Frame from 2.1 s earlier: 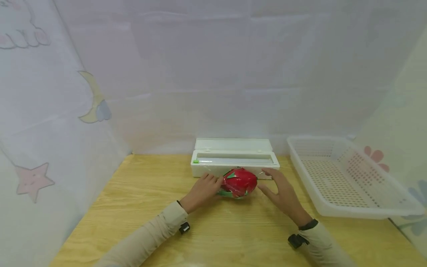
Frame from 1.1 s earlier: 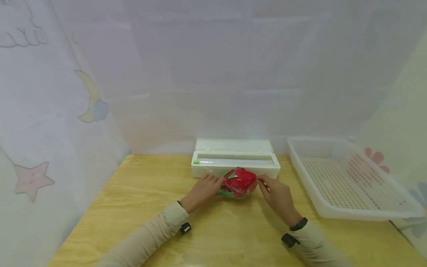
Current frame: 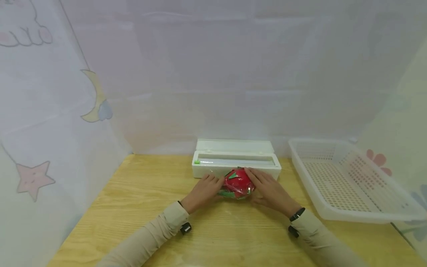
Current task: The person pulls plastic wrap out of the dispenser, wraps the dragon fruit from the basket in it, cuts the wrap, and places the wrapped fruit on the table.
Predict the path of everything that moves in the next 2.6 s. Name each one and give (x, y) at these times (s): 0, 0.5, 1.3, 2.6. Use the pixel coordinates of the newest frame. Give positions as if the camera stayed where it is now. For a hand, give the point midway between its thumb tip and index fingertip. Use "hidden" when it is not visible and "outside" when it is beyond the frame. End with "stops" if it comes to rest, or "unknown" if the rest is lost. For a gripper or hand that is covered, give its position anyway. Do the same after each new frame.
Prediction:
red and green dragon fruit: (238, 183) (238, 184) (241, 176) (242, 147)
clear plastic wrap sheet: (237, 182) (237, 184) (239, 174) (240, 151)
left hand: (228, 191) (227, 191) (228, 179) (230, 147)
right hand: (253, 187) (250, 185) (261, 179) (264, 147)

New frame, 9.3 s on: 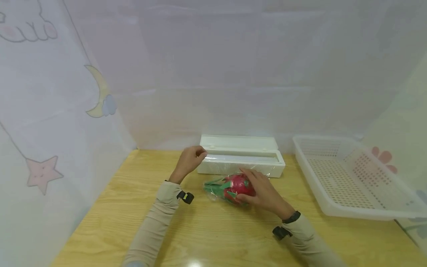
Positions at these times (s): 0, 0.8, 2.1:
right hand: (243, 184) (242, 168) (205, 160)

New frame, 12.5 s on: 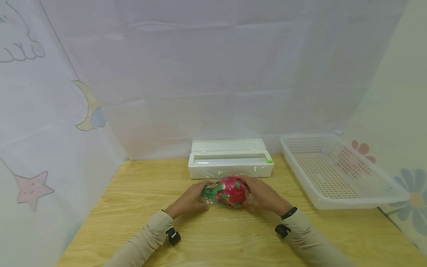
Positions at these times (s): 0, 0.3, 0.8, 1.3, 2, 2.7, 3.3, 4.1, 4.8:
clear plastic wrap sheet: (228, 189) (229, 190) (232, 198) (230, 196) (231, 193) (233, 191) (231, 192) stops
left hand: (215, 196) (215, 195) (215, 206) (214, 202) (212, 198) (212, 202) (213, 200) (215, 187) (221, 197)

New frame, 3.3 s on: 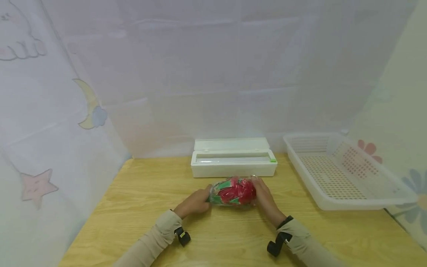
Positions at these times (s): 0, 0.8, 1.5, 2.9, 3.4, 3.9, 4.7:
left hand: (215, 199) (217, 186) (224, 196) (221, 197) (218, 194) (205, 196) (200, 201)

